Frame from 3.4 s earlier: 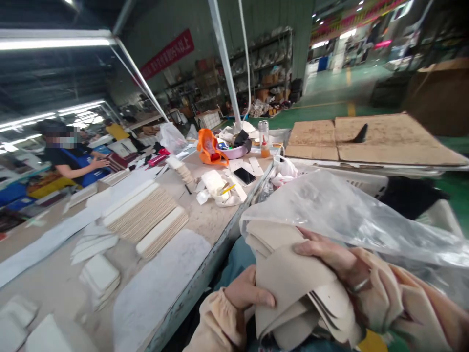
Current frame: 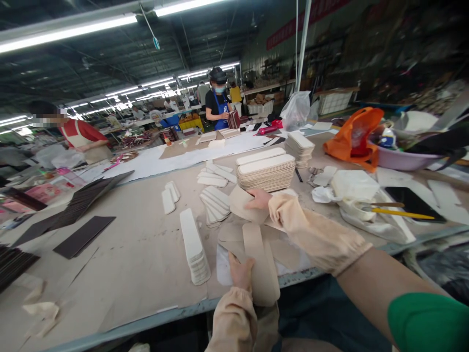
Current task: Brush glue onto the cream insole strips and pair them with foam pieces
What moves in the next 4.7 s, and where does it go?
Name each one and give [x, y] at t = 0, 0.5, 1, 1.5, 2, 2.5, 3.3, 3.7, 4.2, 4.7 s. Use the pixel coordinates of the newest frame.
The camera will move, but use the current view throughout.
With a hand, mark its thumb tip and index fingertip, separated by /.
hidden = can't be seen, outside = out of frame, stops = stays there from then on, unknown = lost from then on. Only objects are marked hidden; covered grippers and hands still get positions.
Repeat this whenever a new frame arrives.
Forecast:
bunch of beige insole strips: [258, 249] [244, 238] [244, 251] [261, 256] [260, 256] [256, 254] [253, 251] [256, 252] [257, 247] [256, 245]
left hand: [252, 258]/[236, 245] [237, 247]/[235, 243] [244, 239]/[236, 239] [248, 242]/[235, 241] [249, 242]/[236, 239] [248, 242]/[236, 239] stops

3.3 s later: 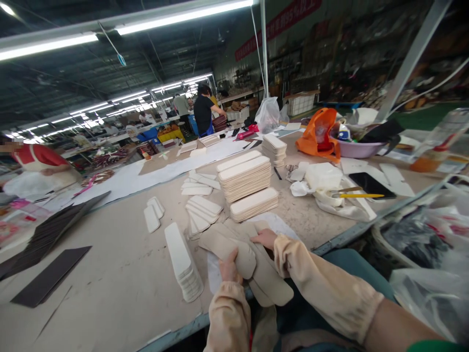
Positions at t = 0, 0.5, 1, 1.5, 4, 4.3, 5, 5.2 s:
bunch of beige insole strips: [243, 254] [246, 255] [246, 250] [244, 248] [238, 254] [237, 250] [242, 243] [251, 242]

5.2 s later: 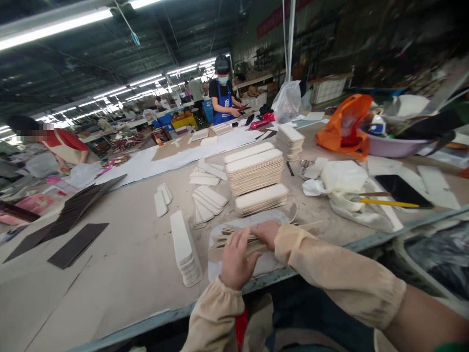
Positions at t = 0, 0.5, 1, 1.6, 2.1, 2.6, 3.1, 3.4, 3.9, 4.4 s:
bunch of beige insole strips: [253, 240] [257, 237] [250, 234] [242, 242] [256, 240] [259, 239] [272, 234] [271, 231] [270, 240] [272, 243]
left hand: [262, 255]/[255, 234] [253, 248]/[252, 236] [254, 249]/[250, 234] [214, 244]/[215, 240] [232, 239]/[236, 231] [249, 252]/[247, 238] [256, 250]/[251, 238] [255, 246]/[250, 235] [248, 258]/[258, 249] [259, 263]/[251, 241]
right hand: [262, 245]/[251, 234] [301, 232]/[288, 217] [278, 233]/[269, 216] [270, 240]/[262, 235] [279, 240]/[270, 231] [282, 239]/[268, 229] [305, 231]/[295, 213] [299, 229]/[291, 218] [310, 237]/[297, 230] [296, 233]/[301, 214]

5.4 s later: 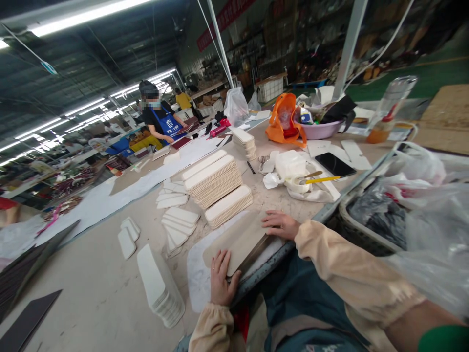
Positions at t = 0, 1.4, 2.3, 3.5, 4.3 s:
bunch of beige insole strips: [242, 244] [246, 244] [243, 246] [265, 252] [255, 236]
left hand: [236, 271]/[230, 253] [215, 259]/[210, 254] [209, 248]/[209, 250] unknown
right hand: [268, 234]/[263, 228] [265, 222]/[262, 215] [266, 223]/[263, 216] [256, 208]/[253, 193] [278, 192]/[275, 192]

